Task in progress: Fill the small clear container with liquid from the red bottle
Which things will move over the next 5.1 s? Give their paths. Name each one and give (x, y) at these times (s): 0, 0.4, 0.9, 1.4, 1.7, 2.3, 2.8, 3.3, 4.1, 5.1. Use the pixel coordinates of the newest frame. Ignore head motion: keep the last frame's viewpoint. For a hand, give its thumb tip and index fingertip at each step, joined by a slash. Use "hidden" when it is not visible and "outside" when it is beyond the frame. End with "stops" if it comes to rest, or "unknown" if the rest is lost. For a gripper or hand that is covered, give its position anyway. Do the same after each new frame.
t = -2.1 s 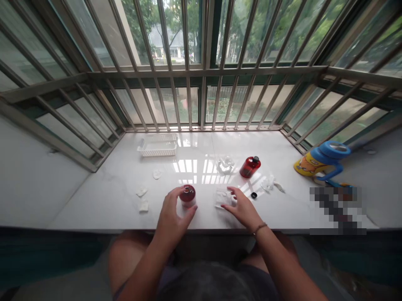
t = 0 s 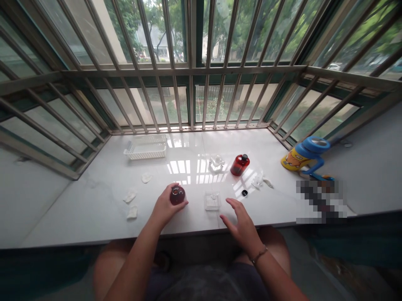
uncapped red bottle: (177, 196) (178, 204) (209, 225) (238, 211) (243, 208) (230, 209) (228, 209) (227, 208) (227, 207) (226, 210)
small clear square glass container: (212, 201) (212, 201) (212, 201) (212, 201) (213, 201) (197, 208) (199, 210) (198, 210) (199, 210) (193, 212)
left hand: (186, 201)/(179, 186) (187, 209)/(180, 191) (220, 237)/(210, 206) (211, 208)/(204, 188) (215, 211)/(213, 189) (198, 217)/(196, 199) (200, 218)/(198, 199) (200, 218)/(198, 199) (200, 218)/(198, 199) (196, 220)/(188, 202)
right hand: (224, 215)/(227, 201) (213, 226)/(210, 211) (206, 233)/(210, 210) (226, 218)/(239, 201) (233, 214)/(246, 199) (222, 215)/(232, 200) (218, 213)/(230, 198) (218, 213)/(230, 198) (217, 213)/(230, 198) (218, 219)/(230, 200)

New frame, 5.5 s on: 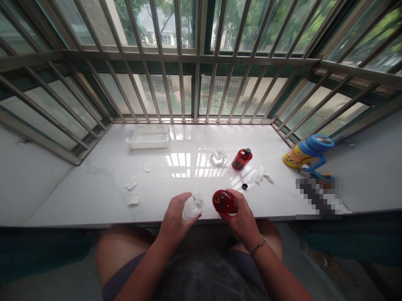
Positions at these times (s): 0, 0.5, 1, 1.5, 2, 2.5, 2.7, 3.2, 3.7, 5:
uncapped red bottle: (224, 202) (224, 206) (238, 206) (249, 213) (230, 192) (223, 195) (221, 196) (224, 193) (228, 195) (224, 190)
right hand: (221, 209)/(228, 191) (218, 214)/(226, 193) (243, 214)/(231, 192) (261, 227)/(236, 196) (220, 194)/(235, 182) (221, 210)/(235, 194) (220, 210)/(230, 189) (221, 190)/(230, 182) (226, 185)/(234, 183) (222, 198)/(227, 179)

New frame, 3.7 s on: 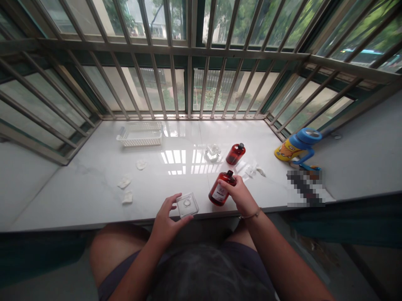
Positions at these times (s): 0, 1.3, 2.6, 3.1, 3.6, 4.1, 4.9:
uncapped red bottle: (222, 189) (218, 185) (231, 184) (275, 152) (250, 168) (215, 198) (214, 200)
right hand: (220, 180)/(228, 178) (216, 193)/(221, 174) (226, 188)/(232, 174) (286, 161)/(266, 139) (246, 182)/(244, 154) (210, 211)/(214, 187) (213, 211)/(213, 189)

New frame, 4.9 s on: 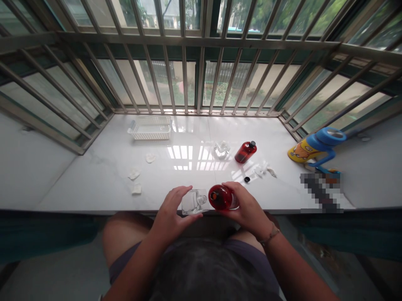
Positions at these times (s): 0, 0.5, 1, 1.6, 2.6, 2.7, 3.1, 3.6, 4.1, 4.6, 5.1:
uncapped red bottle: (222, 197) (221, 197) (225, 185) (225, 189) (217, 191) (216, 193) (221, 194) stops
right hand: (221, 208)/(222, 186) (218, 207)/(221, 186) (216, 190)/(229, 177) (221, 203)/(232, 186) (211, 201)/(217, 183) (212, 202)/(218, 183) (224, 201)/(223, 183) (225, 199)/(219, 182) (226, 198)/(217, 181) stops

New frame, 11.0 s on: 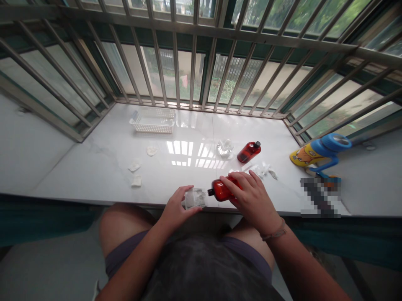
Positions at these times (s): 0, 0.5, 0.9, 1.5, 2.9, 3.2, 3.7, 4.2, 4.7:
right hand: (232, 191)/(222, 178) (231, 190)/(221, 179) (231, 190)/(220, 178) (232, 189)/(221, 178) (233, 189)/(221, 178) (232, 189)/(221, 178) (231, 189)/(220, 178) (229, 190)/(217, 179) (225, 190)/(213, 180)

